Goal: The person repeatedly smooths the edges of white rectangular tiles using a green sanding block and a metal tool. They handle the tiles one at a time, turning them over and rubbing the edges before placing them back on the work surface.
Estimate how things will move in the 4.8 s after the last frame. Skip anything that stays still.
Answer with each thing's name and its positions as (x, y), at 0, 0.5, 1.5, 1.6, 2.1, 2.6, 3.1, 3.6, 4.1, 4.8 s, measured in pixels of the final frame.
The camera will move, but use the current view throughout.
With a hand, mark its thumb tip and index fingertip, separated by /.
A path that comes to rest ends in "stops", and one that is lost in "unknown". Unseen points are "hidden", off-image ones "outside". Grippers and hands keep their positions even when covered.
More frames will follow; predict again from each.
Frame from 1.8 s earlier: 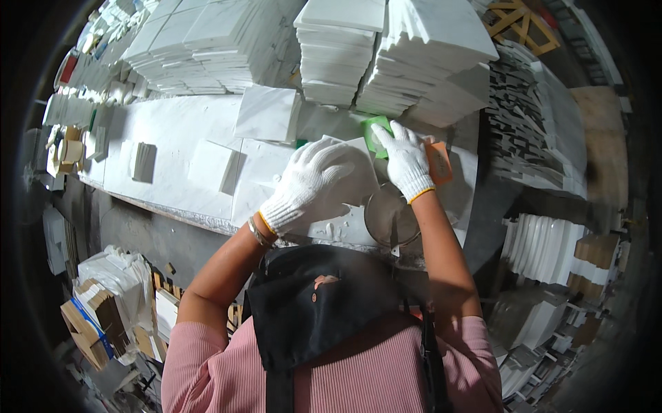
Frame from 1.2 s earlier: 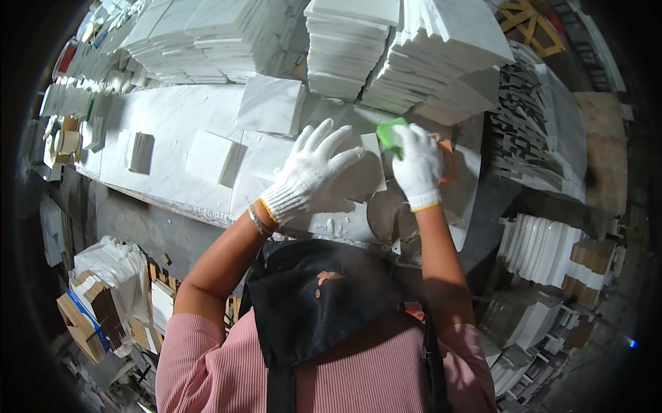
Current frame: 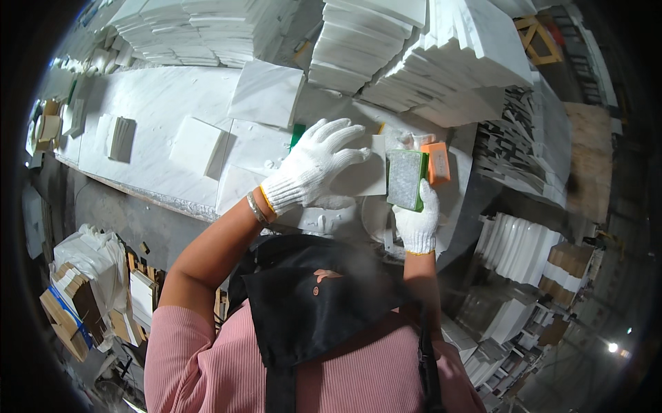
white square marble tile: (357, 166) (357, 168) (355, 167) (355, 168) (357, 171) (359, 178) stops
green sanding block: (407, 179) (397, 192) (398, 184) (394, 188) (408, 188) (406, 174) (397, 177) (404, 155) (406, 162) (394, 199)
left hand: (348, 197)/(367, 152) (348, 197)/(365, 154) (344, 197)/(365, 152) (344, 198)/(365, 153) (345, 212)/(348, 165) (347, 212)/(362, 154) (347, 211)/(365, 158) (349, 210)/(366, 159) (347, 210)/(366, 158) (346, 203)/(365, 159)
right hand: (419, 185)/(410, 166) (394, 190)/(404, 164) (390, 188)/(401, 164) (386, 190)/(402, 165) (408, 188)/(407, 171) (404, 177)/(407, 158) (393, 181)/(405, 159) (390, 175)/(410, 152) (409, 169)/(407, 155) (384, 201)/(410, 173)

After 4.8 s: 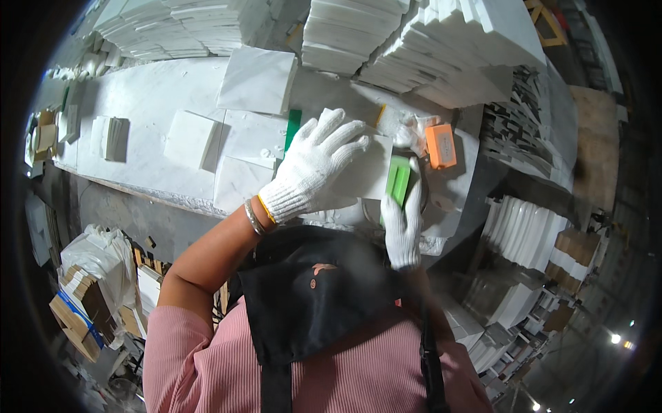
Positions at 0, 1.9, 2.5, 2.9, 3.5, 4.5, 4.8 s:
white square marble tile: (361, 167) (358, 164) (356, 161) (357, 161) (350, 179) (347, 207) (341, 214)
green sanding block: (397, 186) (403, 125) (390, 123) stops
left hand: (347, 190)/(366, 144) (343, 191)/(366, 141) (346, 190)/(365, 134) (349, 192)/(365, 132) (319, 204)/(339, 172) (324, 215)/(335, 184) (338, 226)/(347, 190)
right hand: (387, 188)/(414, 158) (378, 145)/(404, 117) (377, 157)/(396, 122) (412, 189)/(400, 168) (373, 194)/(396, 163) (429, 151)/(413, 138) (340, 176)/(359, 147)

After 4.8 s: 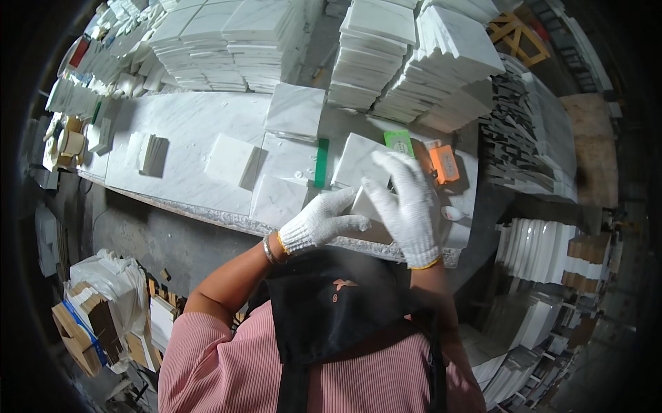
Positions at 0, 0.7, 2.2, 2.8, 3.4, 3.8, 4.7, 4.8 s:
white square marble tile: (369, 215) (382, 224) (391, 231) (391, 240) (393, 242) (400, 239) (395, 232) (393, 231)
left hand: (367, 227)/(371, 200) (378, 220)/(382, 204) (377, 231)/(382, 221) (382, 228)/(389, 221) (388, 227)/(396, 223) (394, 235)/(400, 226) (387, 219)/(392, 214) (386, 215)/(390, 212)
right hand: (368, 179)/(382, 155) (400, 212)/(399, 201) (409, 244)/(412, 242) (407, 251)/(409, 243) (409, 258)/(408, 248) (437, 238)/(448, 224) (448, 232)/(446, 217) (440, 235)/(433, 221)

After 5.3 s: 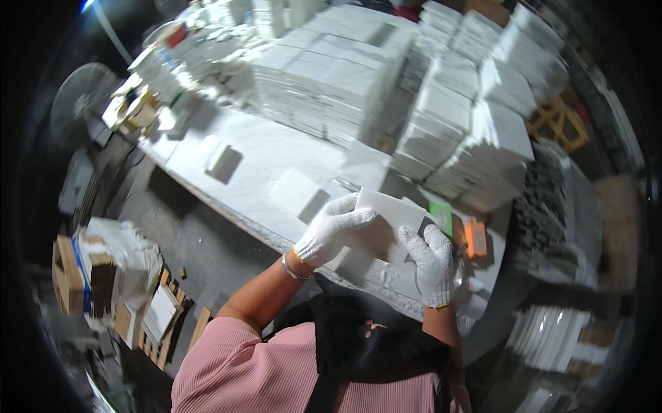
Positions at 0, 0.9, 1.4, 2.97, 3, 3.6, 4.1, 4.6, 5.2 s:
white square marble tile: (385, 225) (292, 235) (320, 235) (410, 284) (409, 285) (411, 287) (406, 284) (409, 285) (413, 286)
flat metal scraper blade: hidden hidden hidden (447, 291) (446, 291) (454, 281) (449, 280) (462, 279) (461, 281)
left hand: (369, 214)/(377, 202) (266, 228)/(279, 211) (298, 225)/(310, 213) (406, 280)/(412, 274) (406, 281)/(412, 275) (409, 282)/(415, 277) (401, 280)/(406, 272) (406, 280)/(407, 277) (412, 280)/(414, 278)
right hand: (402, 231)/(403, 229) (312, 241)/(310, 225) (342, 241)/(339, 229) (440, 307)/(448, 299) (437, 308)/(446, 298) (451, 300)/(453, 289) (447, 292)/(444, 282) (460, 299)/(457, 289) (457, 302)/(458, 291)

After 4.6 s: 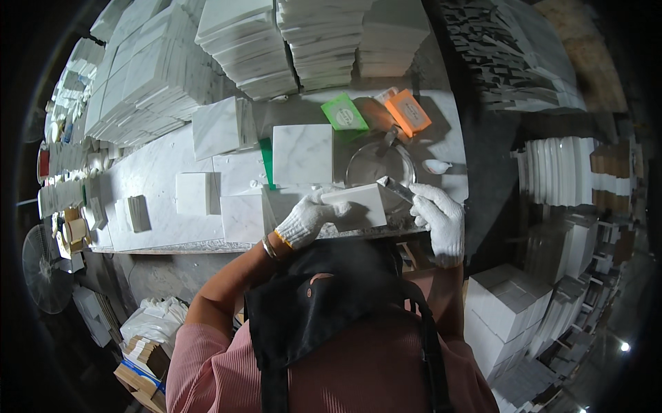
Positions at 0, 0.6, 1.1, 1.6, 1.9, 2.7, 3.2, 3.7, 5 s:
small white glue bottle: (437, 166) (437, 166) (437, 166) (437, 166) (437, 166) (422, 195) (416, 201) (414, 199) (440, 169)
left hand: (346, 205)/(350, 198) (350, 204)/(355, 197) (345, 205)/(351, 200) (348, 204)/(353, 198) (350, 207)/(357, 201) (354, 206)/(361, 198) (356, 207)/(363, 200) (356, 206)/(363, 199) (348, 207)/(354, 199)
right hand: (420, 199)/(412, 187) (419, 202)/(415, 187) (420, 200)/(418, 185) (408, 187)/(412, 178) (445, 184)/(459, 172) (420, 206)/(424, 186) (412, 211)/(417, 191) (413, 210)/(418, 191) (408, 201)/(414, 188)

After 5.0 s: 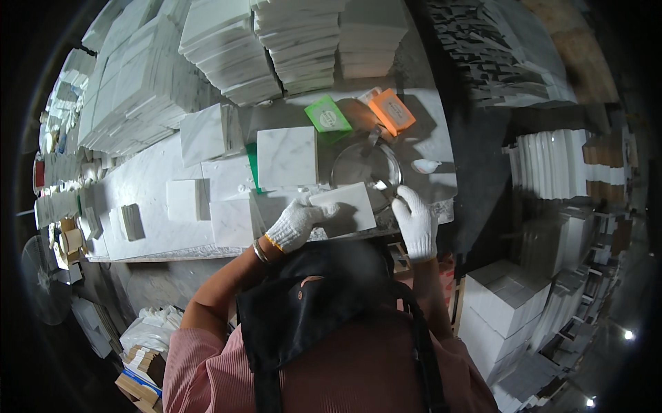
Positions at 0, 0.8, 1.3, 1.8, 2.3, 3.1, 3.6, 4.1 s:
white square marble tile: (343, 211) (342, 208) (343, 208) (351, 209) (340, 203) (296, 168) stops
flat metal scraper blade: (386, 191) (382, 181) (379, 185) (389, 181) (390, 188) (390, 188) (342, 159) (321, 160)
left hand: (335, 208)/(341, 200) (333, 206)/(336, 199) (333, 204)/(340, 197) (335, 198)/(347, 191) (325, 198)/(331, 186) (298, 158)/(288, 126) (305, 207)/(286, 150) (296, 192)/(286, 147)
right hand: (395, 199)/(401, 187) (407, 194)/(403, 181) (403, 200)/(403, 188) (408, 193)/(406, 183) (398, 197)/(398, 184) (404, 198)/(404, 185) (371, 167)/(364, 150) (351, 170)/(344, 155)

